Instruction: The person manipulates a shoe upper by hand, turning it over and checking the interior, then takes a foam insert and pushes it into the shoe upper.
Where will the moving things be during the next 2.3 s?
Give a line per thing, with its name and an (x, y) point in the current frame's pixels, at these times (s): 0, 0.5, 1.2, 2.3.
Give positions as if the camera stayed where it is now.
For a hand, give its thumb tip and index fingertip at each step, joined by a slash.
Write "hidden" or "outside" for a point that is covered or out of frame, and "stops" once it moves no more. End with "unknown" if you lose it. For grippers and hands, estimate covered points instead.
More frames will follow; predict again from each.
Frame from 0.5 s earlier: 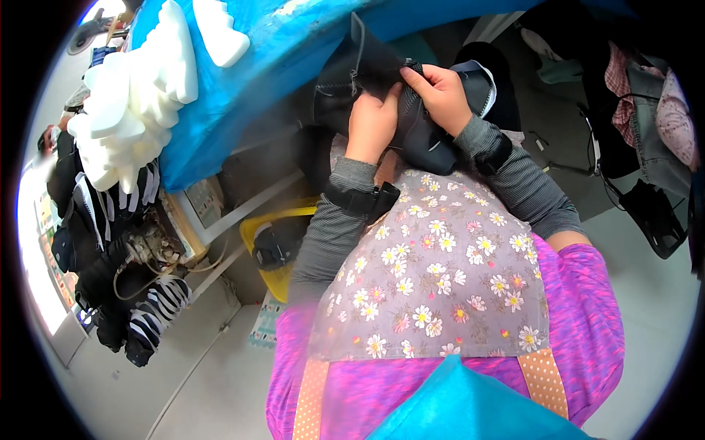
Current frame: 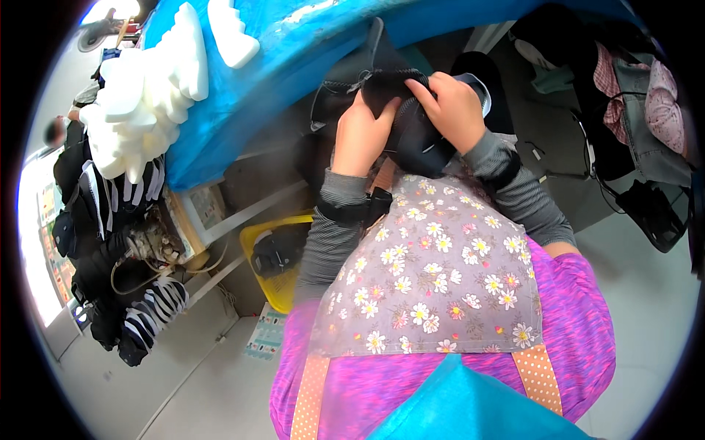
black shoe upper: (404, 112) (405, 111) (411, 114) (397, 95)
left hand: (395, 99)/(384, 89) (373, 108)/(341, 99) (345, 109)/(340, 109) (347, 61)/(337, 66)
right hand: (408, 88)/(433, 97) (492, 115)/(498, 115) (446, 147)/(421, 126) (426, 178)/(421, 134)

